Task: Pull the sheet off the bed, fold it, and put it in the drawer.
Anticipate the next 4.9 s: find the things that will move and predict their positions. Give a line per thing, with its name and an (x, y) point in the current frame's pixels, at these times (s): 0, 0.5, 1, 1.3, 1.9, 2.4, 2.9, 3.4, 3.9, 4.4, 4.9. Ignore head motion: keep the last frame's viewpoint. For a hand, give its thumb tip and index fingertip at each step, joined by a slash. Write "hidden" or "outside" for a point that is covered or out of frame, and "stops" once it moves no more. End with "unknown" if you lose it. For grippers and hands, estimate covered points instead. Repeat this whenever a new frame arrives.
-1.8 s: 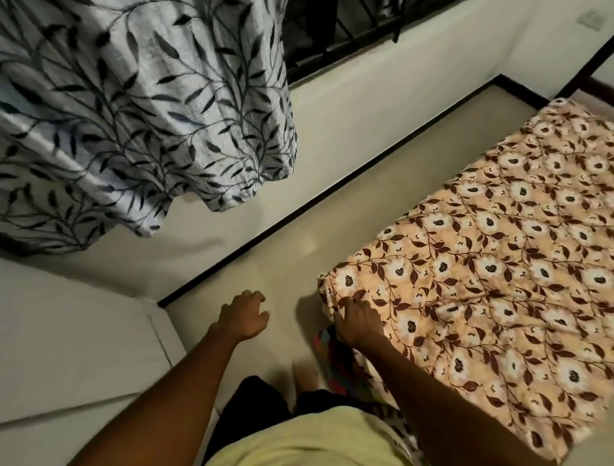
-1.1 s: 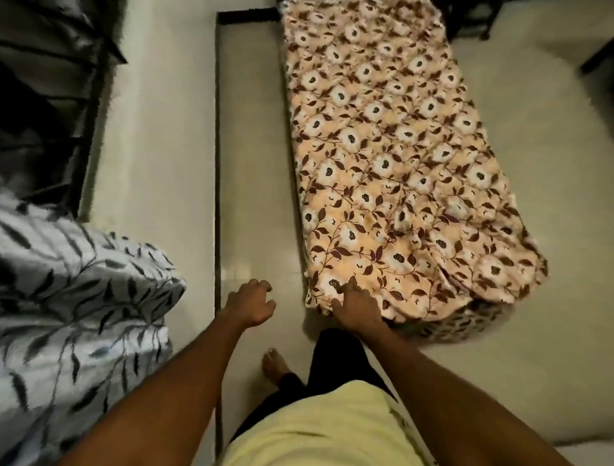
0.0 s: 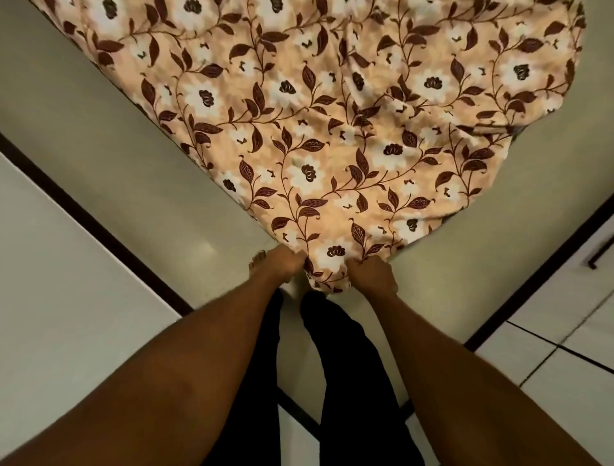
peach floral bed sheet: (307, 77) (302, 60) outside outside outside (287, 2) (287, 2) (287, 2) (287, 2) (287, 2) outside
left hand: (305, 252)/(288, 265) (291, 259)/(278, 275) (317, 223)/(299, 248) (310, 220)/(284, 233) (106, 149)/(106, 158) outside outside outside outside outside outside
right hand: (352, 258)/(360, 268) (348, 279)/(361, 299) (418, 238)/(431, 258) (422, 216)/(417, 238) (280, 148)/(287, 168) outside outside outside outside outside outside

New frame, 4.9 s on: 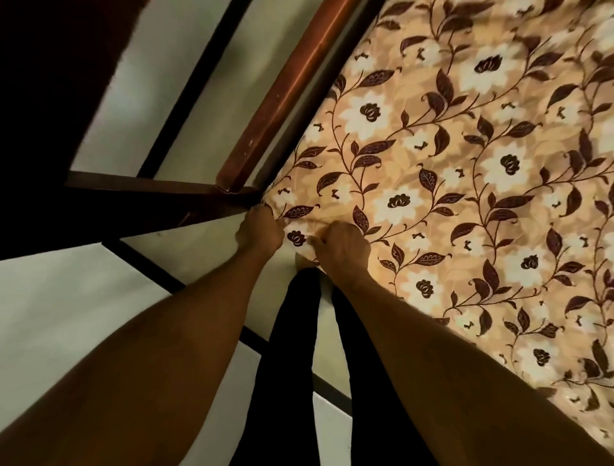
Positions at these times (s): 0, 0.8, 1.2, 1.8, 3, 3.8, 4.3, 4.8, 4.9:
peach floral bed sheet: (480, 192) outside outside (567, 197) outside outside outside hidden hidden
left hand: (286, 219)/(266, 217) (286, 120)/(288, 146) (329, 189)/(329, 188) (345, 215)/(343, 220) (414, 238)/(431, 246) (464, 207)/(445, 218) (589, 202)/(484, 133) (378, 87)/(358, 68) (317, 111)/(336, 97)
right hand: (313, 237)/(329, 241) (363, 165)/(361, 187) (383, 196)/(389, 186) (401, 209)/(412, 204) (454, 198)/(442, 215) (519, 274)/(510, 255) (538, 326)/outside unknown

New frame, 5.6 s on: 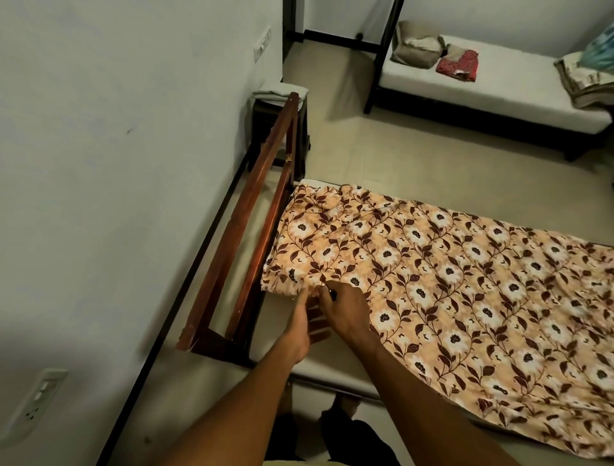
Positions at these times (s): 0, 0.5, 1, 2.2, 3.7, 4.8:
peach floral bed sheet: (451, 298) (470, 302) (477, 299) (469, 297) (516, 283) (610, 283)
left hand: (309, 286)/(329, 304) (321, 286)/(320, 285) (325, 292)/(321, 290) (312, 290)/(327, 298) (259, 196)/(267, 197) (471, 200)/(453, 226)
right hand: (323, 285)/(322, 299) (336, 286)/(338, 303) (345, 293)/(339, 297) (315, 306)/(309, 311) (418, 270)/(413, 275) (472, 212)/(469, 230)

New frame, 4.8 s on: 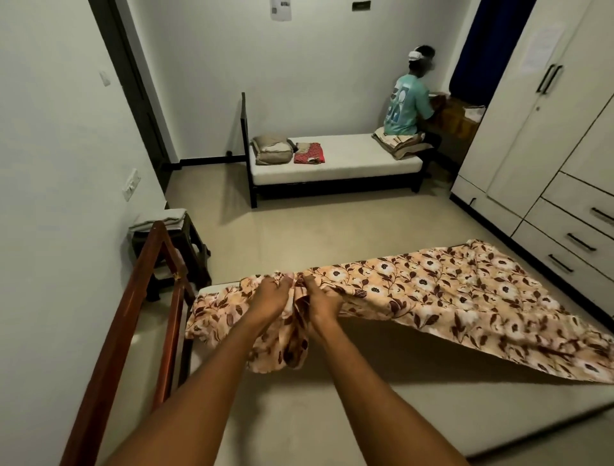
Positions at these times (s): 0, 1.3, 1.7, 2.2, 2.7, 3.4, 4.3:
peach floral bed sheet: (408, 293) (439, 293) (434, 284) (434, 295) (409, 304) (406, 292) (402, 289)
left hand: (291, 271)/(288, 296) (268, 273)/(270, 284) (238, 275)/(242, 288) (353, 289)/(348, 288) (360, 305)/(356, 308) (329, 283)/(327, 287) (384, 266)/(377, 267)
right hand: (304, 277)/(311, 292) (414, 298)/(423, 302) (448, 280)/(446, 290) (371, 281)/(372, 291) (368, 293)/(363, 306) (396, 296)/(390, 307) (410, 259)/(408, 269)

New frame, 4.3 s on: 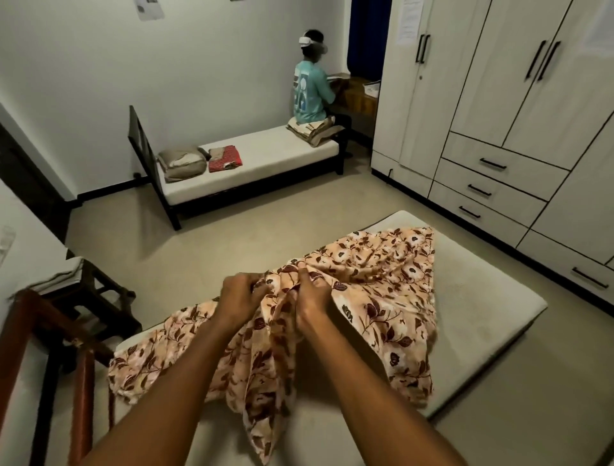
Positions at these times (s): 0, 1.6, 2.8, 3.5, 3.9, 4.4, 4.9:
peach floral bed sheet: (297, 303) (274, 317) (275, 325) (266, 322) (268, 328) (266, 335) (261, 326)
left hand: (270, 285)/(265, 287) (227, 307)/(223, 301) (287, 313)/(288, 304) (243, 321)/(245, 313) (244, 329)/(245, 324) (238, 322)/(238, 318) (231, 321)/(229, 315)
right hand: (300, 268)/(303, 278) (397, 272)/(394, 288) (294, 287)/(285, 295) unknown

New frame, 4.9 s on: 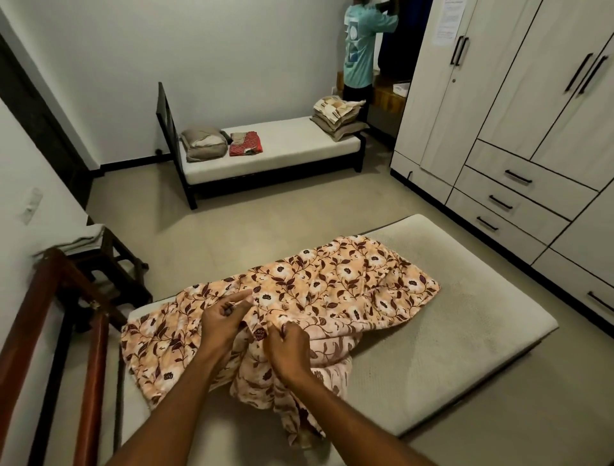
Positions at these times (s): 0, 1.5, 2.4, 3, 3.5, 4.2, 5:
peach floral bed sheet: (278, 307) (268, 318) (272, 320) (273, 320) (271, 321) (283, 315) (284, 313)
left hand: (251, 299)/(249, 294) (243, 332)/(240, 319) (244, 338)/(237, 325) (257, 334)/(241, 328) (243, 336)/(238, 325) (226, 334)/(222, 321) (157, 356)/(145, 343)
right hand: (270, 323)/(271, 338) (254, 337)/(251, 327) (256, 342)/(258, 323) (237, 363)/(238, 352) (256, 338)/(255, 323) (244, 332)/(232, 332) (173, 345)/(150, 340)

